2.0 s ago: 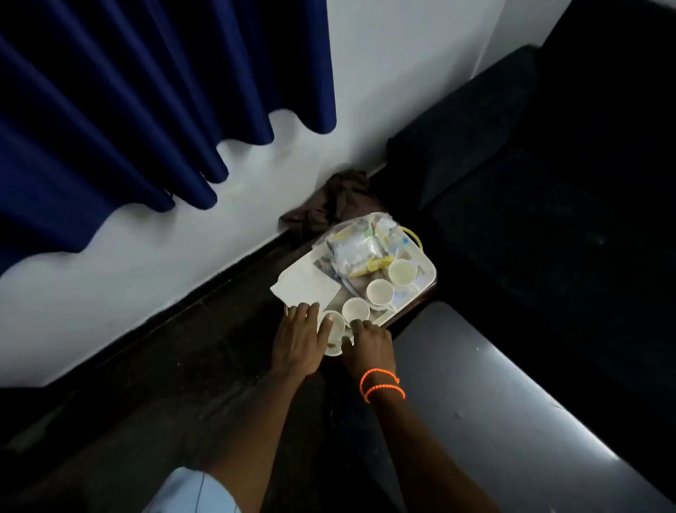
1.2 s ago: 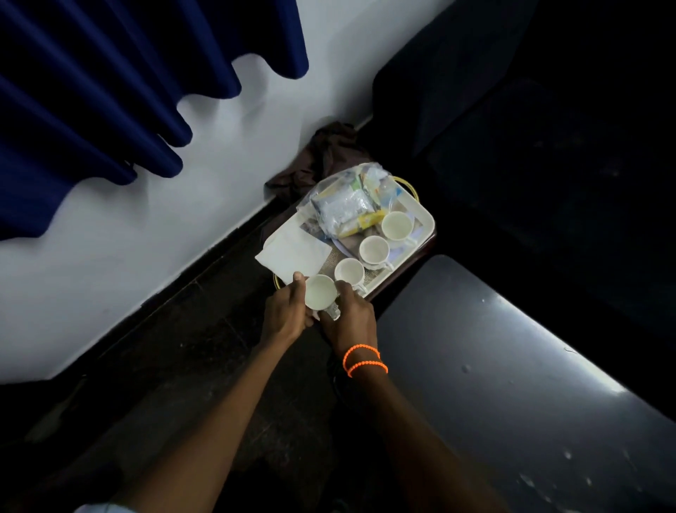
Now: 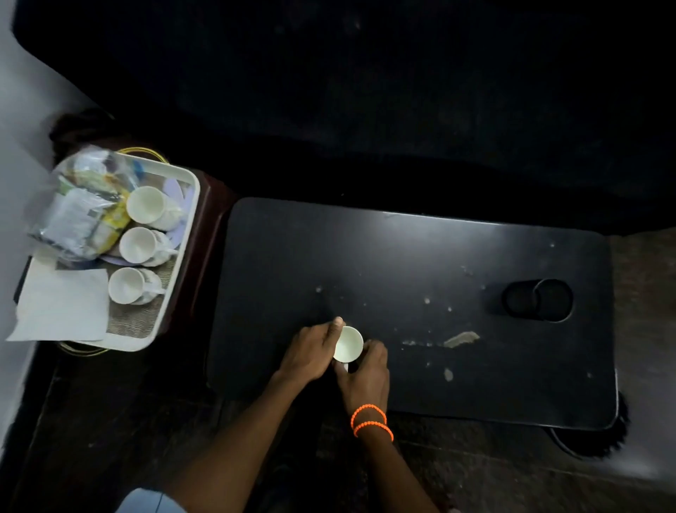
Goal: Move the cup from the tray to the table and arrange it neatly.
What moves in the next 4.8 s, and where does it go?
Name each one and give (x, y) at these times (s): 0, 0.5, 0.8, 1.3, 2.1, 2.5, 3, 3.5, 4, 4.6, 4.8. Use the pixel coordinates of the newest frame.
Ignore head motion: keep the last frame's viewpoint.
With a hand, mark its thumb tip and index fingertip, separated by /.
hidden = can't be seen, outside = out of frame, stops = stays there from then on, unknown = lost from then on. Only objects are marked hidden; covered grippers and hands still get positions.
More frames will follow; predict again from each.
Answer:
small white teacup: (130, 286) (130, 286) (130, 286) (130, 286) (201, 287) (333, 288) (346, 310) stops
small white teacup: (142, 245) (142, 245) (142, 245) (142, 245) (142, 245) (142, 245) (142, 245) (142, 245) (140, 245) (228, 245) (307, 257)
left hand: (339, 317)/(341, 325) (337, 325)/(342, 328) (261, 295)/(277, 299) (93, 268)/(111, 271) (147, 248)/(186, 264) (317, 256)/(328, 288) (333, 275)/(343, 292) (204, 256)/(236, 268) (111, 238)/(131, 236) (184, 228)/(219, 236) (279, 233)/(300, 250)
right hand: (334, 363)/(359, 351) (329, 374)/(359, 356) (286, 335)/(330, 305) (142, 309)/(154, 283) (197, 311)/(213, 278) (329, 307)/(333, 274) (357, 328)/(353, 296) (341, 282)/(328, 261) (170, 263)/(166, 233) (259, 258)/(241, 234) (334, 268)/(319, 249)

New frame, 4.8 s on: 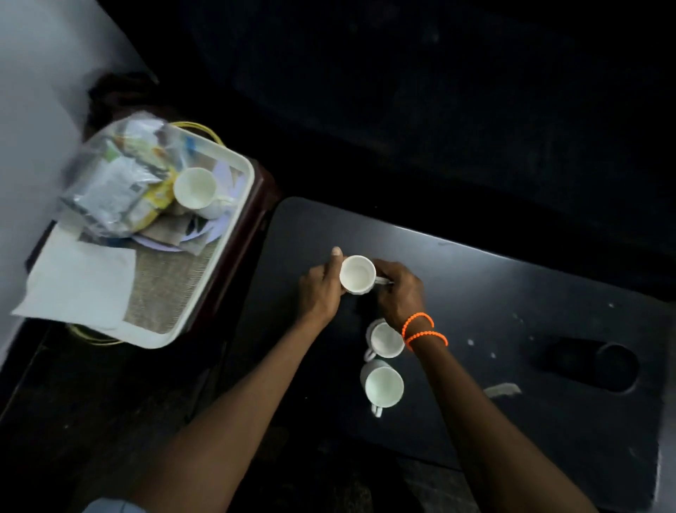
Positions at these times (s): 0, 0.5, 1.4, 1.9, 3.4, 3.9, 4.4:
white mug: (383, 385) (383, 385) (383, 385) (383, 385) (383, 385) (380, 396) (378, 419)
small white teacup: (357, 275) (393, 306) (392, 300) stops
wide white mug: (198, 190) (198, 190) (202, 183) (306, 189) (430, 346) stops
left hand: (337, 245)/(349, 265) (379, 273)/(378, 288) (152, 166)/(185, 180) (273, 150)/(298, 182) (357, 364)/(353, 355) (349, 367)/(362, 379) (348, 387)/(356, 397)
right hand: (382, 292)/(368, 267) (421, 329)/(404, 297) (212, 209)/(219, 169) (306, 213)/(317, 180) (407, 400)/(409, 386) (401, 418)/(399, 389) (398, 446)/(395, 414)

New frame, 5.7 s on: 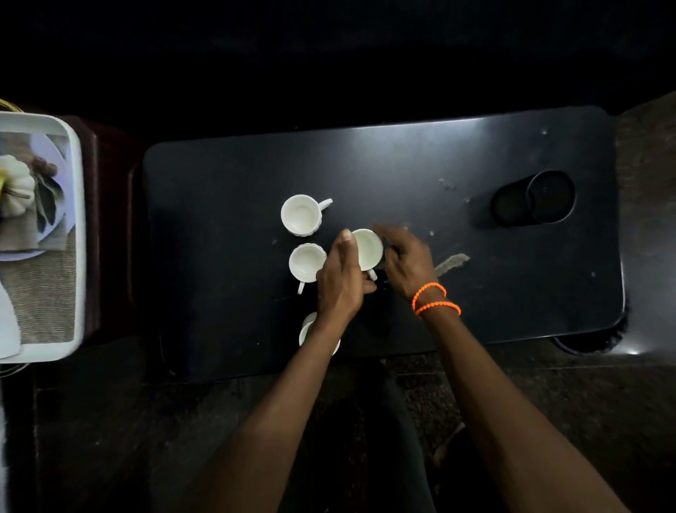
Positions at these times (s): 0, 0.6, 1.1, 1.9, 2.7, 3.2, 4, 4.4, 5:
small white teacup: (307, 262) (307, 262) (307, 262) (307, 262) (307, 262) (307, 262) (307, 262) (306, 261) (304, 247)
small white teacup: (301, 216) (301, 216) (301, 216) (301, 216) (371, 212) (392, 241) stops
wide white mug: (365, 250) (411, 318) (420, 328) (414, 327) stops
left hand: (347, 232)/(353, 232) (402, 303)/(410, 295) (416, 317)/(416, 303) (273, 235)/(278, 238) (340, 172)/(367, 215) (365, 207)/(391, 244) (329, 232)/(357, 254) (274, 246)/(304, 256) (254, 201)/(290, 218)
right hand: (390, 251)/(372, 232) (434, 330)/(423, 305) (446, 341)/(432, 314) (357, 252)/(344, 230) (388, 202)/(373, 204) (417, 217)/(398, 231) (392, 208)/(390, 196) (284, 213)/(272, 232) (322, 215)/(305, 238)

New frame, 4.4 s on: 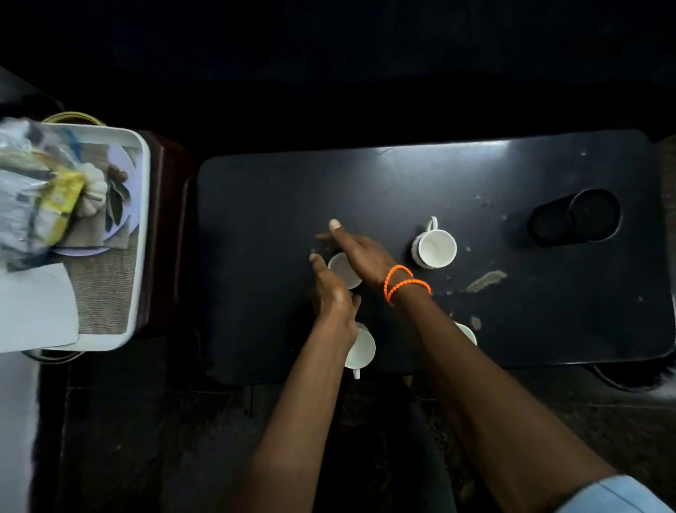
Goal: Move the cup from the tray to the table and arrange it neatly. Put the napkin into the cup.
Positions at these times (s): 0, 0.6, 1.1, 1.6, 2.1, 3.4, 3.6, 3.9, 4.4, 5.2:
small white teacup: (344, 270) (343, 256) (342, 254) stops
white paper napkin: (37, 308) (37, 308) (37, 308) (37, 308) (37, 308) (37, 308) (37, 308) (49, 307) (64, 221) (432, 162)
left hand: (317, 252)/(342, 265) (303, 208)/(332, 227) (299, 205)/(335, 222) (297, 204)/(326, 216) (423, 214)/(435, 228) (1, 275)/(19, 275) outside outside (27, 244)/(15, 247) (411, 153)/(413, 161)
right hand: (330, 220)/(315, 239) (366, 224)/(346, 246) (364, 226)/(351, 253) (374, 226)/(362, 242) (457, 229)/(448, 248) (41, 265)/(61, 268) (27, 282)/(51, 259) (36, 297)/(41, 278) (81, 232)/(88, 223) (446, 171)/(455, 151)

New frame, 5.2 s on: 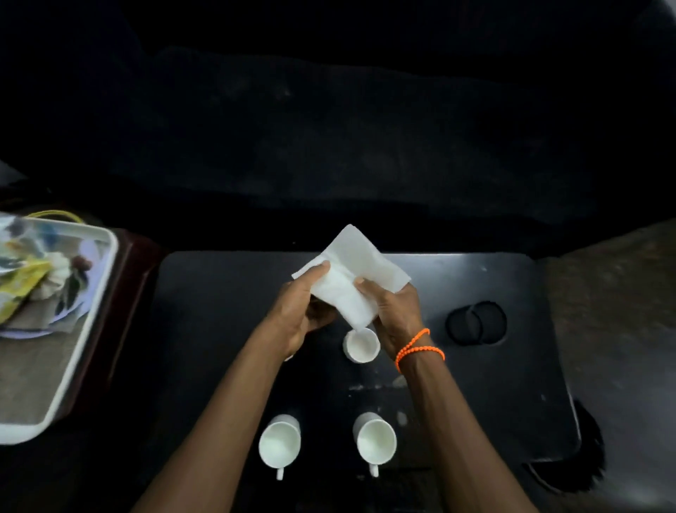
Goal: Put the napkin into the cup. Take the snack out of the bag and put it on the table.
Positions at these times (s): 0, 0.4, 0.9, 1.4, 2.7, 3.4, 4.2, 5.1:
white paper napkin: (351, 275) (469, 330) (505, 327) (497, 318) (466, 384) (450, 372) stops
dark glass tumbler: (476, 324) (476, 324) (481, 324) (479, 325) (445, 386) (434, 377) stops
clear zip bag: (23, 275) (23, 275) (23, 275) (23, 275) (23, 275) (23, 275) (23, 275) (59, 296)
yellow snack packet: (21, 286) (21, 286) (21, 286) (21, 286) (21, 286) (21, 286) (21, 286) outside
left hand: (330, 269)/(334, 274) (450, 310)/(457, 318) (495, 319)/(498, 326) (452, 293)/(455, 312) (434, 342)/(442, 357) (371, 298)/(389, 309) outside/(34, 292) outside
right hand: (356, 285)/(364, 270) (484, 344)/(488, 328) (520, 325)/(512, 323) (552, 318)/(522, 328) (509, 382)/(465, 376) (492, 297)/(472, 305) (32, 269)/(52, 263) outside/(37, 281)

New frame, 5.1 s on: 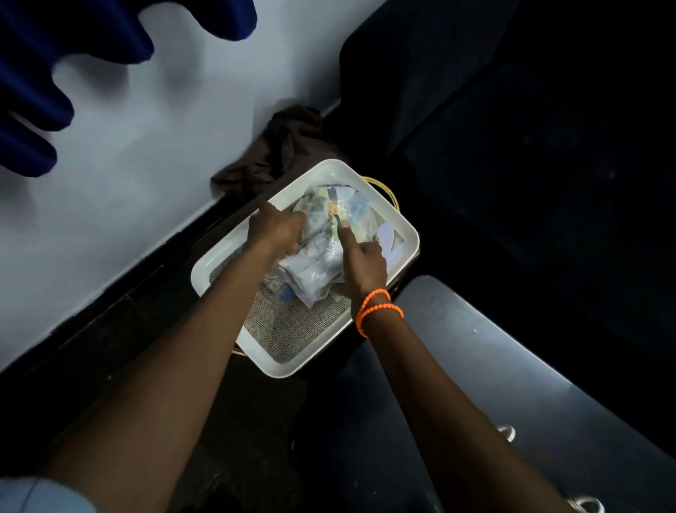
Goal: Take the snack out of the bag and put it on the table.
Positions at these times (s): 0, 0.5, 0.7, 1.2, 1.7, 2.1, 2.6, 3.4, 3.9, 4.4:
clear zip bag: (320, 245) (368, 263) (420, 331) (432, 378) (450, 381) (485, 393) (485, 410) (469, 411) (448, 380) (470, 402)
yellow snack packet: (343, 252) (351, 262) (416, 335) (439, 374) (461, 388) (478, 367) (475, 364) (432, 356) (593, 366) (595, 378)
left hand: (300, 215)/(282, 218) (394, 245)/(368, 246) (438, 310)/(425, 321) (423, 329)/(425, 361) (446, 326)/(459, 348) (494, 393)/(491, 383) (486, 390)/(462, 386) (425, 343)/(425, 332) (401, 319)/(400, 314) (443, 343)/(435, 327)
right hand: (340, 218)/(348, 246) (393, 285)/(399, 281) (432, 354)/(430, 339) (466, 373)/(468, 364) (492, 380)/(483, 369) (502, 377)/(500, 375) (518, 387)/(525, 397) (437, 352)/(444, 338) (580, 377)/(582, 371) (516, 360)/(507, 357)

